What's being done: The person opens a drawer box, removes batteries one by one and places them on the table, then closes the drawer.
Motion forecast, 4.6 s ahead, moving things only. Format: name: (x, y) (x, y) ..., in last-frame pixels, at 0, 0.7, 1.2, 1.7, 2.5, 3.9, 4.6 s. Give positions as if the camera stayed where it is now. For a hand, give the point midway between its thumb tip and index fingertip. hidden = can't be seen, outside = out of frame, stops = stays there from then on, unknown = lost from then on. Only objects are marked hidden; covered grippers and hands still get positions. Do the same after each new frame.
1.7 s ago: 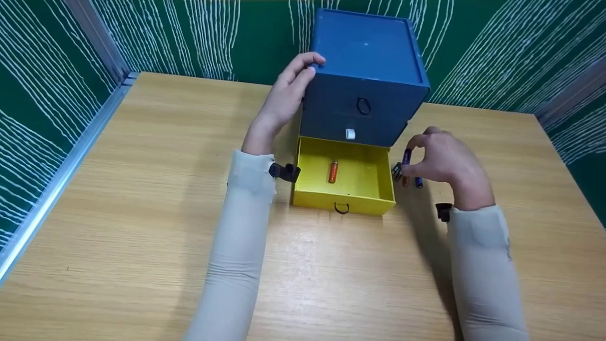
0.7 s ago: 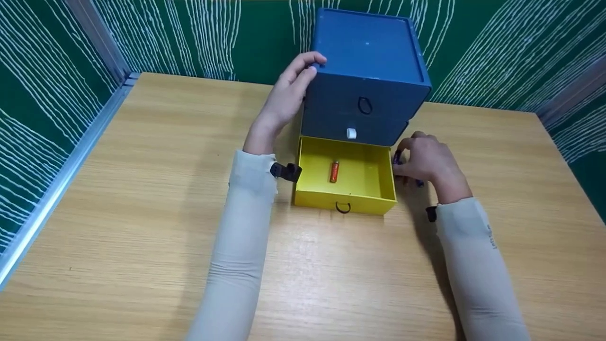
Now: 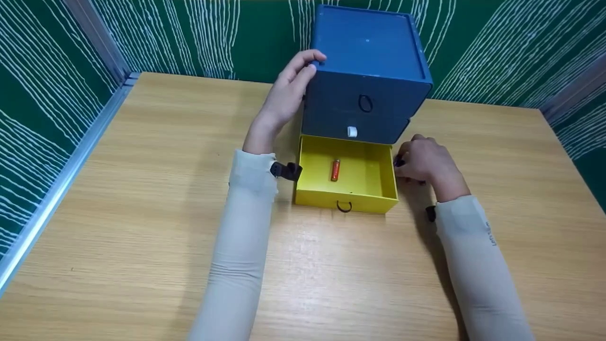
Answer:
right hand: (408, 165) (409, 147) (390, 156) (364, 162) (353, 166) (354, 169) (354, 173)

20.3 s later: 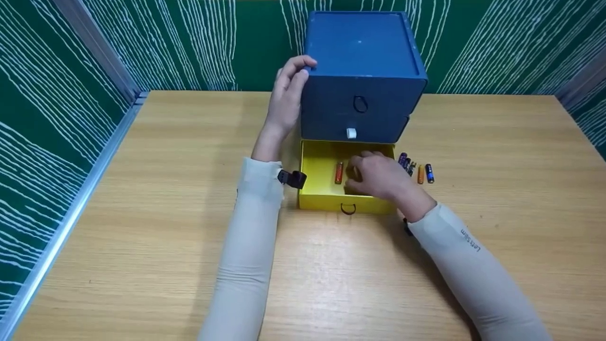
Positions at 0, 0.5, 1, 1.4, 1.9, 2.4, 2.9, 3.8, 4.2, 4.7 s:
right hand: (360, 175) (360, 175) (360, 174) (360, 175) (360, 175) (359, 176) (359, 175) (359, 176) (368, 166) (421, 167)

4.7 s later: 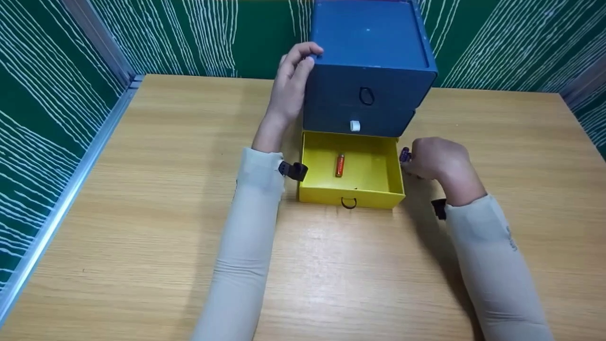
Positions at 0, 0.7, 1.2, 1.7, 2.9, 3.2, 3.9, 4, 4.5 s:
red-orange battery: (340, 166) (340, 166) (340, 166) (339, 166) (359, 161) (383, 153) hidden hidden hidden
right hand: (424, 163) (371, 153) (353, 164) (351, 164) (370, 165) (392, 157) (446, 159) (450, 161) (452, 166)

